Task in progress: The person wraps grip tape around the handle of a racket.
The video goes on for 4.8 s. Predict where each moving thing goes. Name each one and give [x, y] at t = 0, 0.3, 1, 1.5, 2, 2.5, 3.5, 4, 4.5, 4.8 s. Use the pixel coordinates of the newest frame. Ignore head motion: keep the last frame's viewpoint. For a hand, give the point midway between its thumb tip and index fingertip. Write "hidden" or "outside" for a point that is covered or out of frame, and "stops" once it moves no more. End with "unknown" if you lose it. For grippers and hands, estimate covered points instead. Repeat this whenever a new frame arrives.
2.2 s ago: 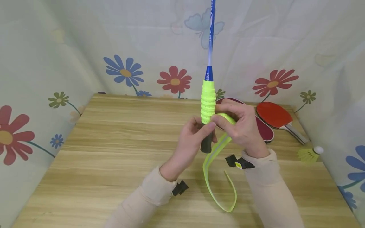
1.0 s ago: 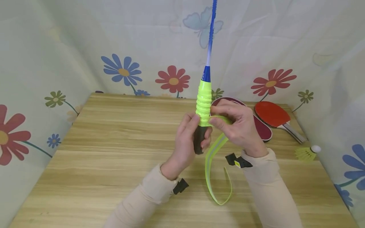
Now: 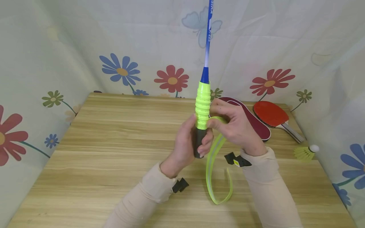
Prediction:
blue badminton racket: [205, 79] [204, 79] [210, 85] [198, 80] [196, 82] [196, 81] [198, 84] [197, 85] stops
neon yellow grip tape: [218, 141] [216, 139] [221, 147] [220, 148] [220, 146] [222, 150] [226, 155] [221, 152] [221, 156] [222, 157]
left hand: [200, 122] [205, 125] [206, 106] [203, 103] [200, 104] [197, 102] [201, 102] [200, 104] [196, 100] [194, 100]
right hand: [201, 119] [200, 119] [205, 117] [202, 121] [201, 122] [196, 125] [195, 128] [196, 130] stops

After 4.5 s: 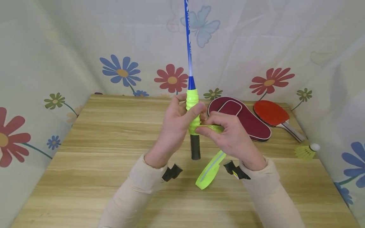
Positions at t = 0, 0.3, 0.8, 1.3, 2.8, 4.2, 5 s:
neon yellow grip tape: [220, 155] [221, 156] [223, 152] [225, 152] [226, 152] stops
right hand: [194, 131] [193, 132] [197, 129] [196, 127] [203, 126] stops

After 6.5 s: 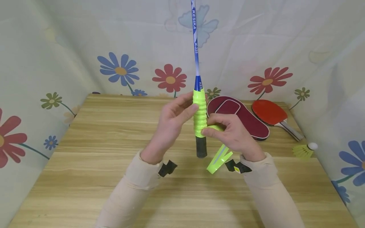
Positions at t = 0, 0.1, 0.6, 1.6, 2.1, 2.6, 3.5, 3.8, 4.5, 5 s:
blue badminton racket: [198, 85] [196, 85] [191, 84] [190, 86] [190, 86] [190, 86] [187, 87] [189, 88] [186, 89] [189, 90]
neon yellow grip tape: [224, 149] [225, 149] [224, 150] [224, 151] [221, 149] [220, 149] [221, 152] [219, 152] [214, 158] [211, 155]
left hand: [197, 101] [197, 101] [195, 99] [190, 101] [190, 100] [187, 98] [191, 97] [192, 100] stops
right hand: [198, 130] [199, 130] [199, 130] [198, 132] [198, 131] [197, 131] [193, 131] [190, 129] [187, 135] [189, 137]

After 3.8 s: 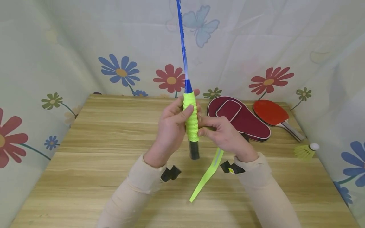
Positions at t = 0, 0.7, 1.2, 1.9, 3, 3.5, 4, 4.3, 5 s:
blue badminton racket: [188, 89] [185, 90] [188, 91] [185, 90] [183, 94] [184, 93] [186, 90] [185, 89] [181, 92]
neon yellow grip tape: [219, 153] [213, 158] [211, 155] [211, 156] [208, 153] [205, 154] [204, 154] [206, 155] [209, 155]
right hand: [190, 129] [187, 135] [188, 138] [189, 140] [192, 140] [191, 144] [190, 145] stops

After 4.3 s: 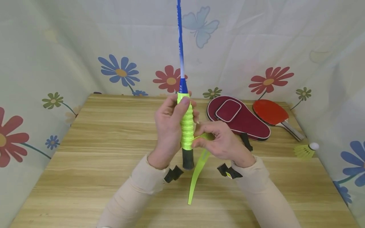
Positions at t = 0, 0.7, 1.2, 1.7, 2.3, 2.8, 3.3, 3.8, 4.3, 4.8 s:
blue badminton racket: [183, 89] [179, 92] [184, 90] [177, 91] [177, 91] [177, 91] [176, 91] [178, 93] [178, 93] [170, 96]
neon yellow grip tape: [204, 154] [207, 154] [207, 155] [208, 156] [208, 155] [208, 154] [210, 154] [216, 157] stops
left hand: [186, 98] [183, 99] [183, 92] [179, 97] [178, 97] [179, 96] [179, 95] [180, 104] [185, 105] [180, 110]

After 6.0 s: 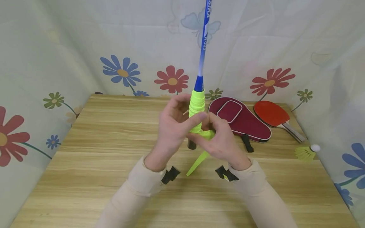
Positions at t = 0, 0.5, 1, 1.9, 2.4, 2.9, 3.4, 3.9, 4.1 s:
blue badminton racket: [199, 86] [189, 77] [184, 75] [185, 75] [184, 77] [184, 79] [180, 80] [175, 81] [175, 80]
left hand: [196, 106] [189, 102] [184, 101] [184, 99] [183, 98] [184, 98] [182, 97] [187, 102] [186, 100]

